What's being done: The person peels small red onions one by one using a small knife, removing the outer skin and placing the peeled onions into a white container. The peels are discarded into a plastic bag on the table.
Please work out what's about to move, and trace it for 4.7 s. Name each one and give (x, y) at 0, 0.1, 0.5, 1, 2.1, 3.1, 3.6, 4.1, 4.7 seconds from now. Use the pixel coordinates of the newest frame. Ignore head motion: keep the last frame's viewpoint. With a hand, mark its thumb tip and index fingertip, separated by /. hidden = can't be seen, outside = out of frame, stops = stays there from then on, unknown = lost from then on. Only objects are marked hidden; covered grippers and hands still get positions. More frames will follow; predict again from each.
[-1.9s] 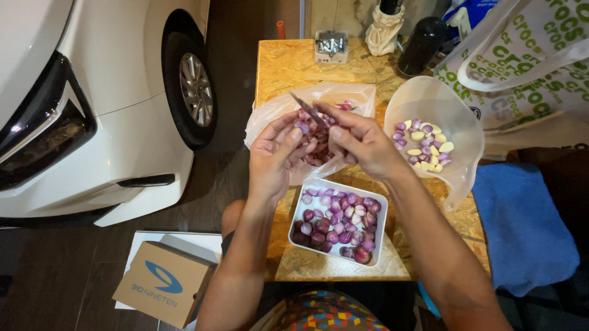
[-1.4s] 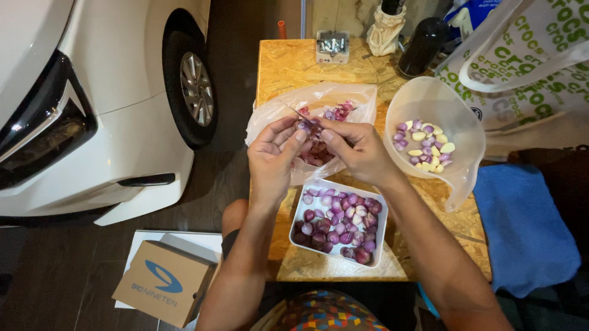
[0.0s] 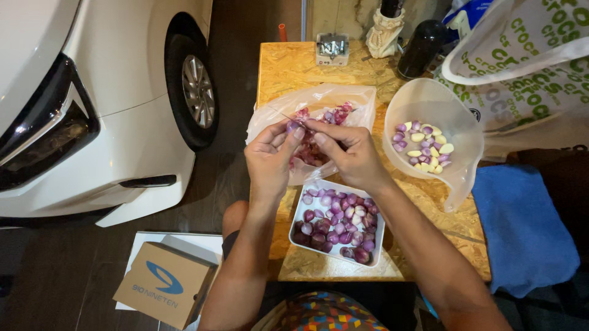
small kitchen knife: (305, 123) (304, 120) (316, 115) (315, 120) (322, 125) (305, 141) (336, 100) (320, 114) (316, 120)
plump small red onion: (294, 126) (295, 128) (298, 131) (297, 130) (297, 129) (294, 130) (331, 172) hidden hidden
left hand: (297, 131)/(296, 119) (296, 132)/(298, 119) (297, 134)/(303, 116) (298, 135)/(300, 121) (294, 136)/(293, 114) (295, 143)/(281, 114) (331, 183)/(338, 156) (355, 211)/(362, 201) (336, 205)/(328, 205)
right hand: (319, 138)/(309, 124) (322, 135)/(311, 122) (336, 127)/(323, 124) (335, 130)/(320, 122) (332, 140)/(331, 107) (321, 153)/(307, 124) (344, 113)/(341, 92) (332, 124)/(331, 104) (325, 131)/(324, 110)

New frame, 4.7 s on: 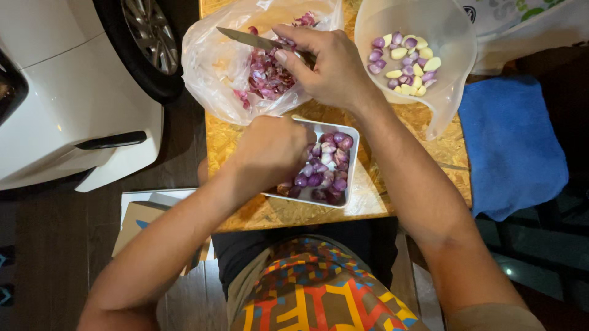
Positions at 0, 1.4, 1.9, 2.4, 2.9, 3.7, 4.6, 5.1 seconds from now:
small kitchen knife: (267, 44) (246, 64) (249, 66) (248, 60) (277, 41) (273, 39) (246, 59) (256, 53)
small red onion: hidden (246, 49) (246, 55) (254, 63) (252, 58) (249, 66) (248, 60) (253, 65)
left hand: (305, 151)/(296, 152) (232, 60)/(244, 39) (234, 63)/(254, 54) (245, 66)/(260, 65) (239, 64)/(257, 45) (242, 69)/(249, 55) (245, 67)/(248, 47) (248, 74)/(254, 58)
right hand: (280, 58)/(277, 29) (266, 76)/(247, 31) (271, 79)/(252, 43) (270, 76)/(253, 47) (288, 52)/(272, 30) (289, 52)/(272, 36) (268, 72)/(247, 43) (278, 61)/(259, 51)

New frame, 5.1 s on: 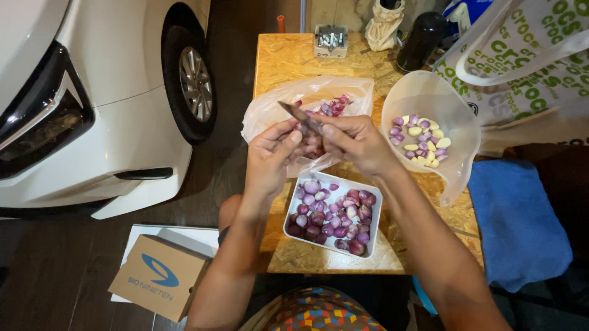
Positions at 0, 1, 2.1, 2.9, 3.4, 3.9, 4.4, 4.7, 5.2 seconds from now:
small kitchen knife: (306, 120) (322, 112) (299, 125) (298, 126) (308, 118) (309, 118) (317, 112) (303, 126) (306, 126)
left hand: (295, 135)/(300, 122) (285, 128)/(296, 113) (293, 131)/(298, 121) stops
right hand: (325, 128)/(308, 118) (340, 123)/(324, 108) (314, 139)/(302, 115) (316, 139)/(305, 116) (327, 133)/(311, 117) (330, 132)/(312, 118) (333, 125)/(315, 121) (319, 143)/(306, 117) (319, 135)/(307, 119)

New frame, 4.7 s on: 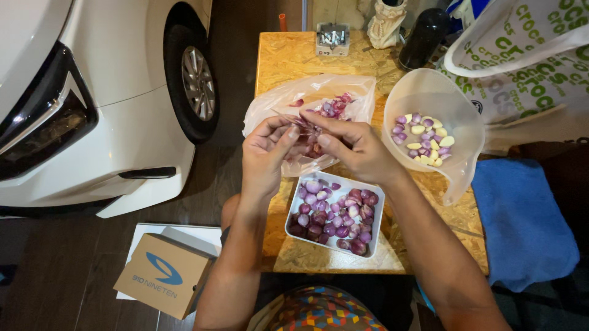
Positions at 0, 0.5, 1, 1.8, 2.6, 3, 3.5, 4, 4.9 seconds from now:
small kitchen knife: (304, 123) (307, 123) (309, 113) (302, 129) (308, 114) (302, 124) (299, 124) (309, 115) (321, 123)
right hand: (320, 141)/(307, 115) (320, 133)/(308, 116) (330, 124)/(310, 120) (319, 140)/(308, 112) (327, 127)/(314, 113) (318, 139)/(306, 114) (315, 137)/(304, 115) (330, 127)/(311, 123) (322, 139)/(310, 111)

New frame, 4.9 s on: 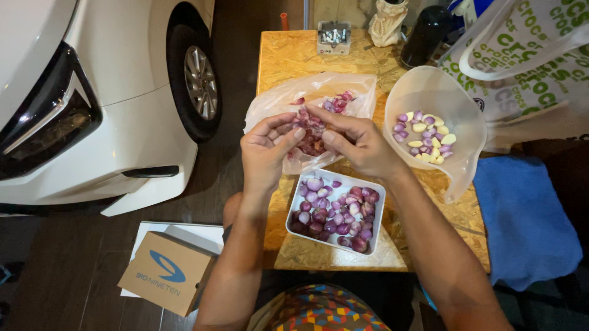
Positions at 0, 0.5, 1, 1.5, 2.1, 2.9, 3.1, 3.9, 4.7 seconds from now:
small kitchen knife: (321, 121) (297, 122) (312, 109) (308, 112) (320, 109) (317, 114) (320, 117) (309, 112) (301, 128)
left hand: (299, 132)/(294, 116) (297, 131)/(294, 124) (292, 127)/(301, 115) (294, 129)/(299, 120) (297, 134)/(297, 120) (290, 127)/(300, 114) (292, 127)/(300, 114) (294, 129)/(300, 117) (283, 122)/(295, 118)
right hand: (322, 138)/(310, 109) (319, 135)/(307, 116) (332, 122)/(314, 123) (331, 124)/(311, 119) (336, 121)/(321, 101) (331, 127)/(317, 110) (328, 133)/(315, 106) (327, 126)/(312, 112) (319, 139)/(310, 109)

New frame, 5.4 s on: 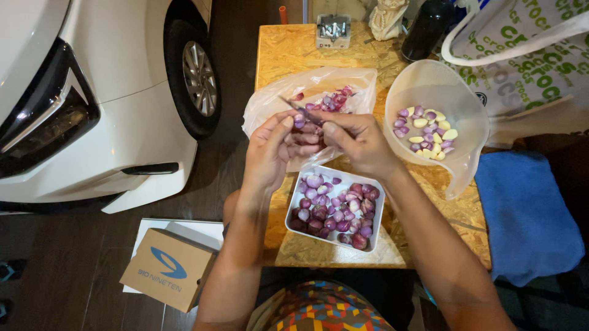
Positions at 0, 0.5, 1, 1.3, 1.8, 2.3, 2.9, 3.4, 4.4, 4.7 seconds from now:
small kitchen knife: (307, 114) (327, 107) (327, 111) (327, 111) (336, 104) (339, 106) (303, 119) (309, 121) (307, 109) (311, 109)
small red onion: (298, 120) (300, 129) (318, 181) hidden hidden hidden hidden hidden hidden hidden
small pinkish red onion: hidden hidden hidden hidden hidden (296, 122) (299, 121) (301, 117) stops
left hand: (287, 121)/(301, 118) (291, 129)/(298, 119) (334, 188)/(332, 172) (361, 204)/(359, 196) (367, 203)/(359, 193) (288, 129)/(293, 112) (294, 121)/(300, 112) (298, 123)/(304, 115) (305, 126)/(306, 107) (301, 125)/(310, 117)
right hand: (323, 128)/(310, 113) (332, 122)/(332, 104) (328, 121)/(343, 114) (335, 122)/(342, 100) (341, 124)/(358, 102) (357, 128)/(362, 106) (319, 135)/(310, 107) (321, 134)/(308, 109) (326, 127)/(317, 108) (331, 125)/(318, 110)

